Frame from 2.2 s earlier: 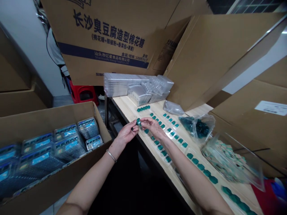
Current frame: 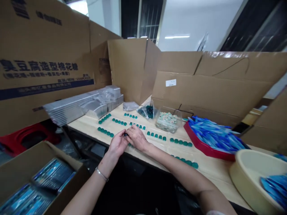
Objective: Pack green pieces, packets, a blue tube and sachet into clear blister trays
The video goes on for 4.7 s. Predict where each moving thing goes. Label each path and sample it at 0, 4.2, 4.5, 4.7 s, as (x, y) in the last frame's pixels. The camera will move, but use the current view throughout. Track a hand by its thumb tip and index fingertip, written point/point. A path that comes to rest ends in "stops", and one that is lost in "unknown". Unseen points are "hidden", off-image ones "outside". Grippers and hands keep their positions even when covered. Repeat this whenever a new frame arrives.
stack of clear blister trays: (130, 106) (134, 101) (153, 110) (153, 118)
left hand: (126, 130)/(127, 128) (130, 108)/(133, 106) (144, 122)/(149, 115) (154, 132)/(152, 122)
right hand: (127, 136)/(124, 135) (165, 136)/(162, 131) (156, 118)/(156, 117) (158, 120)/(159, 122)

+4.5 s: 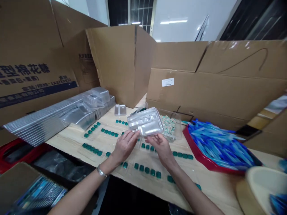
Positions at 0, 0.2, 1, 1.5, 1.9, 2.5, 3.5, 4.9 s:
stack of clear blister trays: (146, 122) (147, 134) (132, 148) (130, 149) (130, 147) (131, 150) (130, 152) (116, 145)
left hand: (136, 141)/(140, 132) (147, 154)/(144, 142) (137, 146)/(131, 130) (135, 146)/(130, 131) (138, 149)/(126, 129) unknown
right hand: (149, 139)/(150, 134) (151, 143)/(153, 143) (135, 148)/(135, 150) (136, 145)/(135, 149) (136, 140)/(134, 142) (136, 140)/(135, 143) (135, 143)/(136, 144) (128, 124)/(128, 126)

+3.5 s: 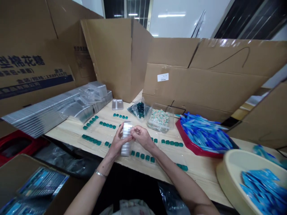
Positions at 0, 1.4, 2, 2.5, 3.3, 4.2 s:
stack of clear blister trays: (127, 139) (115, 133) (121, 135) (115, 133) (130, 139) (113, 137)
clear blister tray: hidden hidden hidden (160, 115) (197, 116) (121, 102)
left hand: (131, 135)/(125, 123) (118, 129)/(114, 121) (126, 131)/(121, 122) (117, 130)/(117, 126) (131, 135)/(131, 129) (112, 132)/(113, 127)
right hand: (132, 131)/(133, 132) (125, 115)/(125, 117) (123, 126)/(123, 127) (171, 117)/(169, 117) (195, 122)/(191, 122) (126, 106)/(124, 106)

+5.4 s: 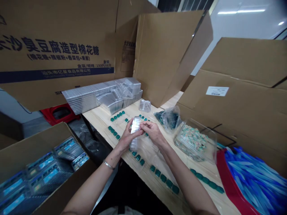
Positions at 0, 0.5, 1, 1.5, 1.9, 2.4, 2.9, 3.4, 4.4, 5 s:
stack of clear blister trays: (135, 133) (125, 128) (132, 128) (134, 131) (134, 129) (133, 130) (133, 130) (138, 129) (139, 132) (138, 132)
left hand: (142, 131)/(135, 118) (131, 125)/(128, 115) (138, 127)/(130, 114) (139, 127)/(135, 116) (139, 126)/(139, 118) (138, 128)/(138, 119) (138, 126)/(136, 116) (141, 127)/(141, 120) (141, 130)/(142, 124) (142, 129)/(139, 118)
right hand: (140, 125)/(139, 126) (157, 103)/(156, 104) (136, 120)/(136, 123) (138, 122)/(138, 124) (140, 121)/(140, 123) (140, 124)/(138, 125) (145, 123)/(144, 126) (146, 123)/(143, 124) (146, 126)/(143, 126) (147, 125)/(146, 129)

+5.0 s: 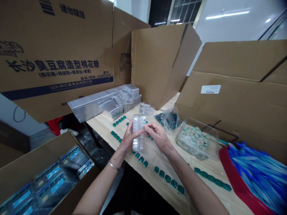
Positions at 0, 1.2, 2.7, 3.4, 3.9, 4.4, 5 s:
stack of clear blister trays: (139, 133) (130, 133) (136, 136) (123, 130) (126, 131) (126, 130) (129, 134)
clear blister tray: hidden (160, 101) (149, 108) hidden hidden hidden hidden
clear blister tray: hidden hidden hidden (145, 115) (142, 100) (152, 108) (152, 108)
left hand: (142, 131)/(139, 120) (131, 127)/(131, 123) (142, 134)/(134, 121) (124, 125)/(125, 122) (126, 126)/(125, 121) (132, 128)/(128, 118) (132, 128)/(129, 120)
right hand: (145, 126)/(145, 130) (164, 101)/(164, 103) (139, 129)/(140, 133) (150, 117)/(150, 118) (146, 98)/(146, 100) (130, 124)/(129, 126) (132, 125)/(132, 127)

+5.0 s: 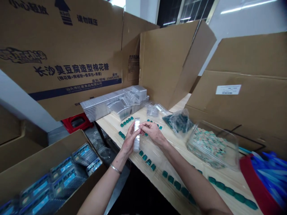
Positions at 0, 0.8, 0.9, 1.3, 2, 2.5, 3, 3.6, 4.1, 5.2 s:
stack of clear blister trays: (137, 134) (136, 132) (132, 130) (127, 131) (136, 132) (152, 107) (151, 106) stops
clear blister tray: hidden hidden (142, 124) (154, 103) (151, 107) hidden hidden hidden hidden hidden
stack of clear blister trays: hidden hidden hidden hidden hidden hidden (86, 111) (86, 112) (87, 110) (76, 129)
left hand: (139, 129)/(137, 121) (138, 128)/(135, 120) (132, 125)/(132, 119) (126, 126)/(127, 120) (140, 130)/(136, 120) (131, 132)/(129, 123) (90, 113)/(83, 108) (89, 109)/(88, 106) (92, 109)/(89, 105) (60, 123)/(61, 121)
right hand: (140, 126)/(139, 128) (142, 124)/(142, 126) (146, 121)/(146, 124) (163, 103)/(163, 104) (139, 122)/(140, 125) (159, 107)/(160, 107) (153, 109)/(155, 106) (115, 111)/(111, 110) (96, 109)/(89, 105) (79, 123)/(81, 119)

